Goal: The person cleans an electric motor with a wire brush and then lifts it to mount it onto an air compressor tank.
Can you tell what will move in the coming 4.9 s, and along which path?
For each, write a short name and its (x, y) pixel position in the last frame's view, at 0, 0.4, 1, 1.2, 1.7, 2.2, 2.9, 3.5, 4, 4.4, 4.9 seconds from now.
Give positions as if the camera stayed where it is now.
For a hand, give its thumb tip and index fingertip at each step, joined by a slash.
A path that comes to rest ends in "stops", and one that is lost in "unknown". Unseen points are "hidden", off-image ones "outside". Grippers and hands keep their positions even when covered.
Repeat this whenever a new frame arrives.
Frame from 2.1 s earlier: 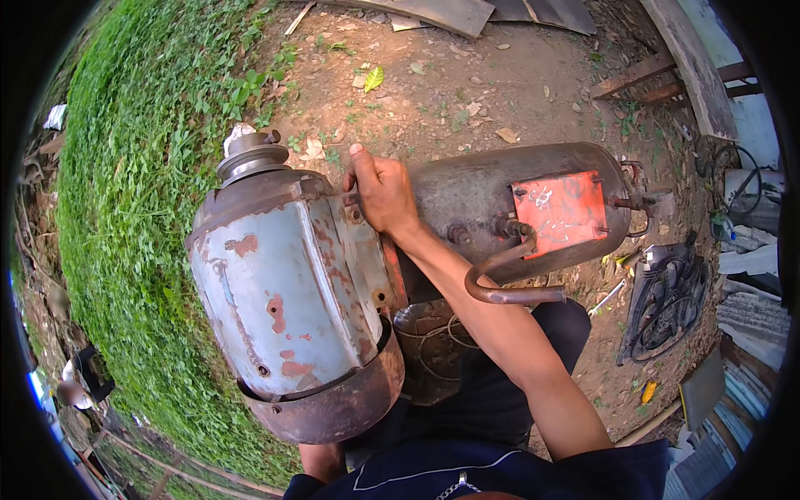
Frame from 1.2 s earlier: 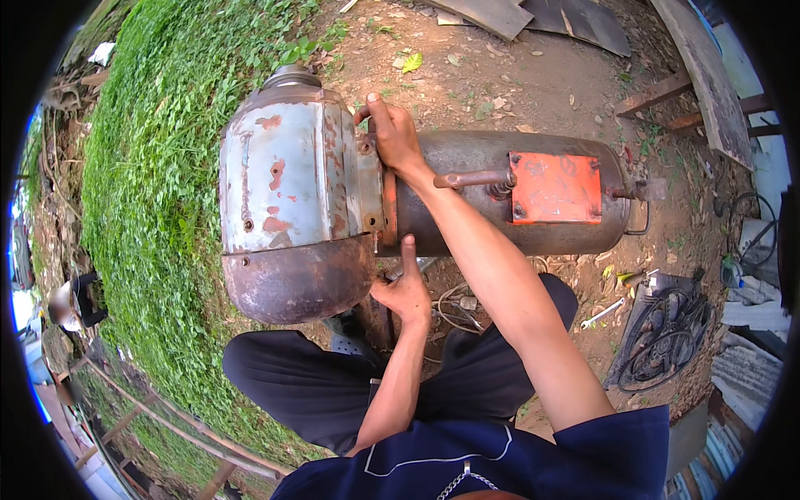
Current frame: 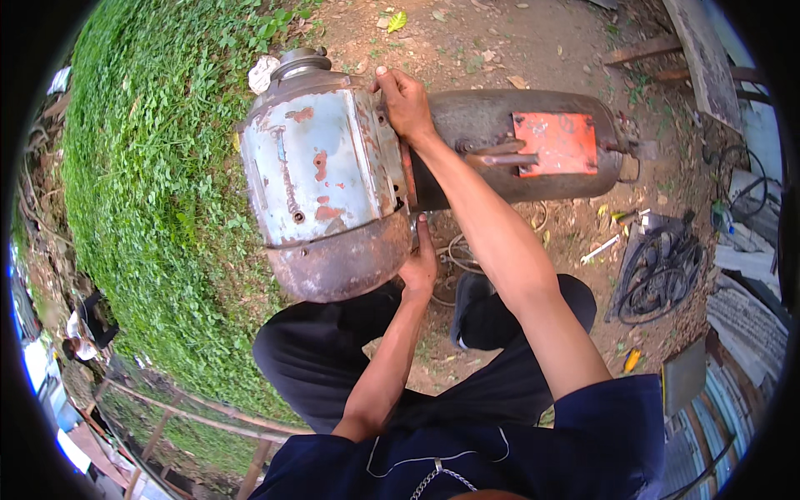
rusty blue-grey electric motor: (328, 181) (322, 177) (322, 195) (321, 191) (321, 192) (331, 197) (384, 199) (381, 169) (361, 181) (353, 169) (337, 165)
left hand: (425, 224)/(411, 217) (343, 177)/(337, 157) (393, 134)/(373, 113) (389, 134)/(370, 120) (385, 136)/(372, 118) (395, 128)/(373, 110) (268, 134)/(274, 137) (257, 198)/(263, 184) (300, 162)/(323, 111) (310, 160)/(315, 122) (309, 149)/(318, 115)
right hand: (381, 75)/(375, 94) (422, 187)/(413, 198) (405, 199)/(395, 199) (402, 197)/(393, 199) (404, 197)/(393, 199) (405, 192)/(387, 200) (388, 260)/(366, 239) (412, 282)/(396, 237) (418, 311)/(411, 236) (438, 264)/(428, 213) (424, 266)/(419, 207)

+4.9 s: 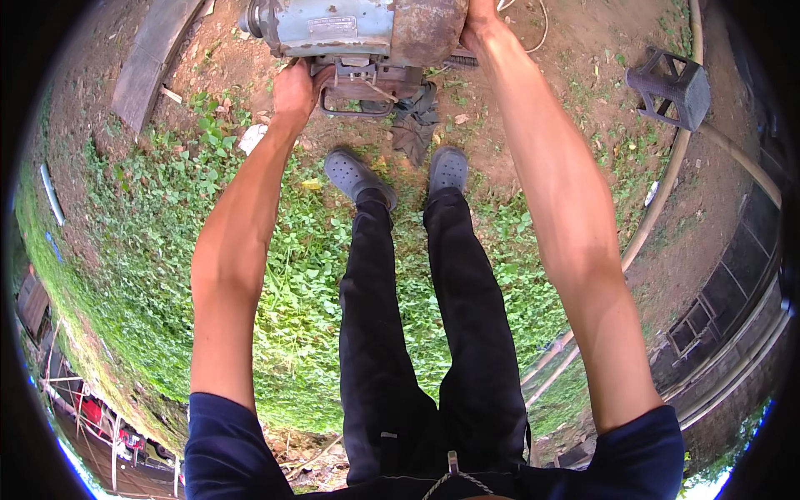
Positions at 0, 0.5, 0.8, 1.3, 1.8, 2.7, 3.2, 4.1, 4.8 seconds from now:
rusty blue-grey electric motor: (356, 25) (377, 29) (378, 32) (370, 32) (370, 33) (361, 27) outside stops
left hand: (336, 67)/(307, 60) (343, 67)/(321, 56) (344, 62)/(315, 57) (341, 62)/(314, 56) (337, 61)/(314, 56) (244, 46)/(257, 42) (221, 19)/outside (233, 14)/outside (234, 18)/outside
right hand: outside outside (470, 15)/outside outside outside outside outside outside outside

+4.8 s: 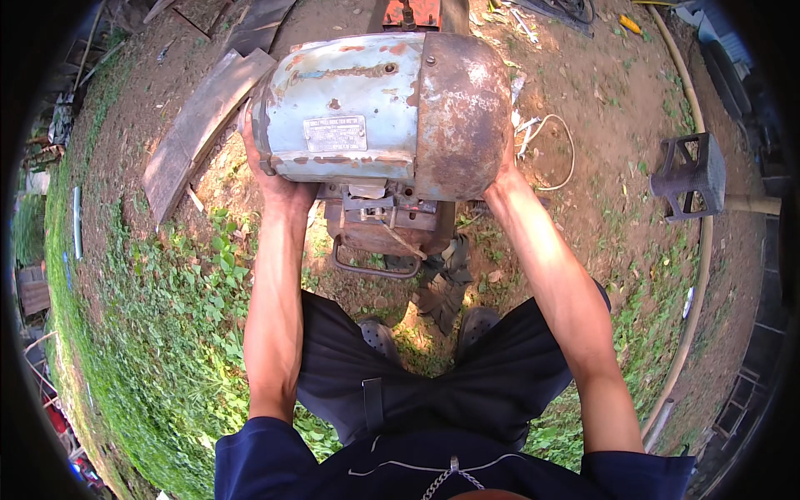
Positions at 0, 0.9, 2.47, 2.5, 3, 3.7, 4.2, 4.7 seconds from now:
rusty blue-grey electric motor: (379, 112) (385, 116) (394, 112) (395, 109) (431, 89) (371, 130) (357, 171) (377, 156)
left hand: (244, 118)/(286, 90) (247, 114)/(288, 91) (256, 106)/(294, 86) (260, 102)/(296, 84) (210, 123)/(252, 109) (247, 85)/(248, 107) (229, 117)/(240, 134) (244, 121)/(238, 136)
right hand: (496, 83)/(445, 82) (499, 101)/(462, 94) (495, 98)/(465, 92) (494, 95)/(464, 90) (493, 58)/(479, 69) (406, 53)/(403, 53) (368, 82)/(353, 88) (368, 90)/(347, 92)

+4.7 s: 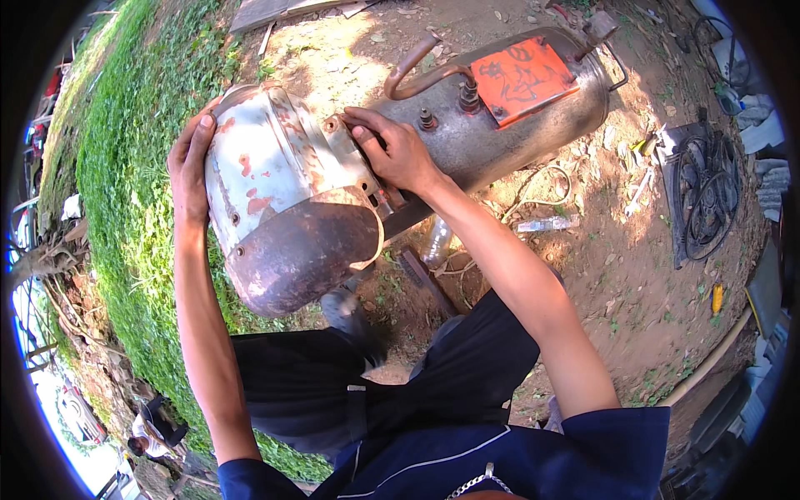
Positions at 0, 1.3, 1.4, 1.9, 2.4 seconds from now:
left hand: (208, 118)/(222, 104) (193, 133)/(214, 128) (193, 133)/(215, 130) (193, 132)/(217, 127) (195, 127)/(217, 125)
right hand: (358, 129)/(352, 110) (366, 154)/(349, 113) (383, 178)/(354, 113) (392, 231)/(361, 127) (389, 228)/(357, 141)

